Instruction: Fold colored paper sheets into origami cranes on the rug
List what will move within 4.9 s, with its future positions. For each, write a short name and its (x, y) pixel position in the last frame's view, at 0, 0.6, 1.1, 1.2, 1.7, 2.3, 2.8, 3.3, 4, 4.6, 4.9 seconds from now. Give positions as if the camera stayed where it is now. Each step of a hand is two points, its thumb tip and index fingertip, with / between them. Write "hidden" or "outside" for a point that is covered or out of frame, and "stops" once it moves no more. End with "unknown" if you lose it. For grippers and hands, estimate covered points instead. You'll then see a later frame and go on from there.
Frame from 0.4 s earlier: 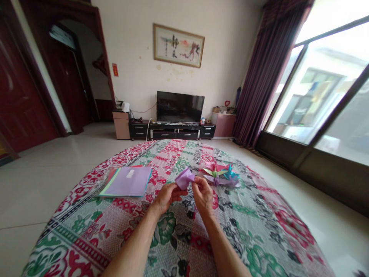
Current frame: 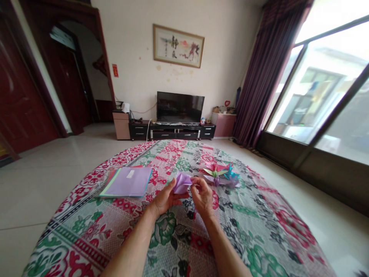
folded purple origami paper: (182, 183) (181, 183) (181, 185) (181, 185) (180, 183) (180, 184) (184, 187) (182, 184) (178, 188) (173, 183) (175, 184)
left hand: (176, 179)/(186, 184) (180, 183)/(185, 184) (181, 182)/(185, 183) (181, 182)/(185, 184) (181, 183)/(183, 183) (183, 185)/(184, 184) (182, 186)/(182, 186) (180, 191)/(182, 188) (179, 191)/(181, 186) (175, 189)/(180, 186) (175, 185)/(182, 187)
right hand: (194, 186)/(192, 183) (192, 189)/(190, 188) (192, 190)/(189, 188) (192, 190)/(189, 188) (186, 191)/(184, 187) (185, 189)/(183, 187) (189, 185)/(187, 185) (189, 185)/(187, 182) (187, 186)/(186, 183) (187, 184)/(185, 182) (187, 182)/(185, 179)

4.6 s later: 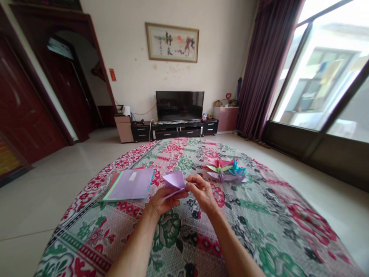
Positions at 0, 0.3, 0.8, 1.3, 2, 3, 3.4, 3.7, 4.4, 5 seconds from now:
folded purple origami paper: (175, 183) (177, 184) (177, 184) (181, 184) (181, 185) (179, 185) (180, 186) (180, 186) (180, 187) (185, 189)
left hand: (177, 188)/(183, 185) (177, 184)/(185, 186) (178, 185)/(186, 184) (177, 184)/(186, 183) (177, 183)/(186, 183) (171, 175)/(185, 183) (176, 182)/(185, 183) (181, 185)/(186, 185) (184, 185)/(186, 187) (185, 183)/(191, 189)
right hand: (188, 183)/(187, 181) (189, 181)/(187, 178) (188, 183)/(185, 186) (189, 182)/(189, 187) (189, 183)/(189, 190) (189, 184)/(189, 191) (188, 185)/(188, 193) (188, 187)/(185, 190) stops

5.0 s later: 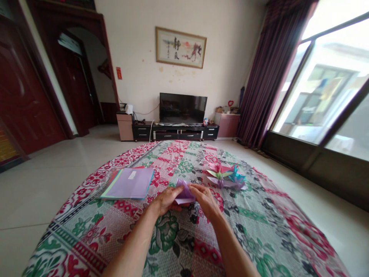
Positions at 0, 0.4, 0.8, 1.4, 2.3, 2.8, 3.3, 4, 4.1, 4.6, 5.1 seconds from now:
folded purple origami paper: (184, 192) (184, 194) (181, 186) (187, 191) (190, 190) (189, 189) (185, 190) (184, 187) (185, 186) (181, 184) (185, 194)
left hand: (185, 186)/(190, 193) (187, 187)/(192, 196) (180, 181)/(186, 186) (186, 183)/(184, 196) (188, 187)/(184, 197) (188, 185)/(184, 196) (185, 183)/(181, 194) (184, 180)/(185, 187) (184, 180)/(186, 186) (180, 178)/(184, 183) (187, 185)/(187, 193)
right hand: (190, 187)/(184, 190) (188, 187)/(184, 186) (196, 183)/(191, 182) (194, 189)/(191, 187) (196, 188)/(194, 183) (196, 187)/(195, 183) (192, 187)/(189, 183) (187, 189)/(183, 180) (185, 190)/(183, 180) (184, 188)/(180, 183) (189, 183)/(185, 181)

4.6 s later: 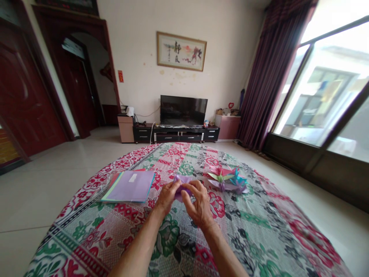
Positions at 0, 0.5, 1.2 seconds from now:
folded purple origami paper: (182, 187) (185, 198) (189, 205)
left hand: (181, 181)/(185, 186) (188, 188)/(188, 196) (191, 201)/(189, 210)
right hand: (185, 192)/(181, 186) (190, 186)/(186, 184) (196, 192)/(190, 192)

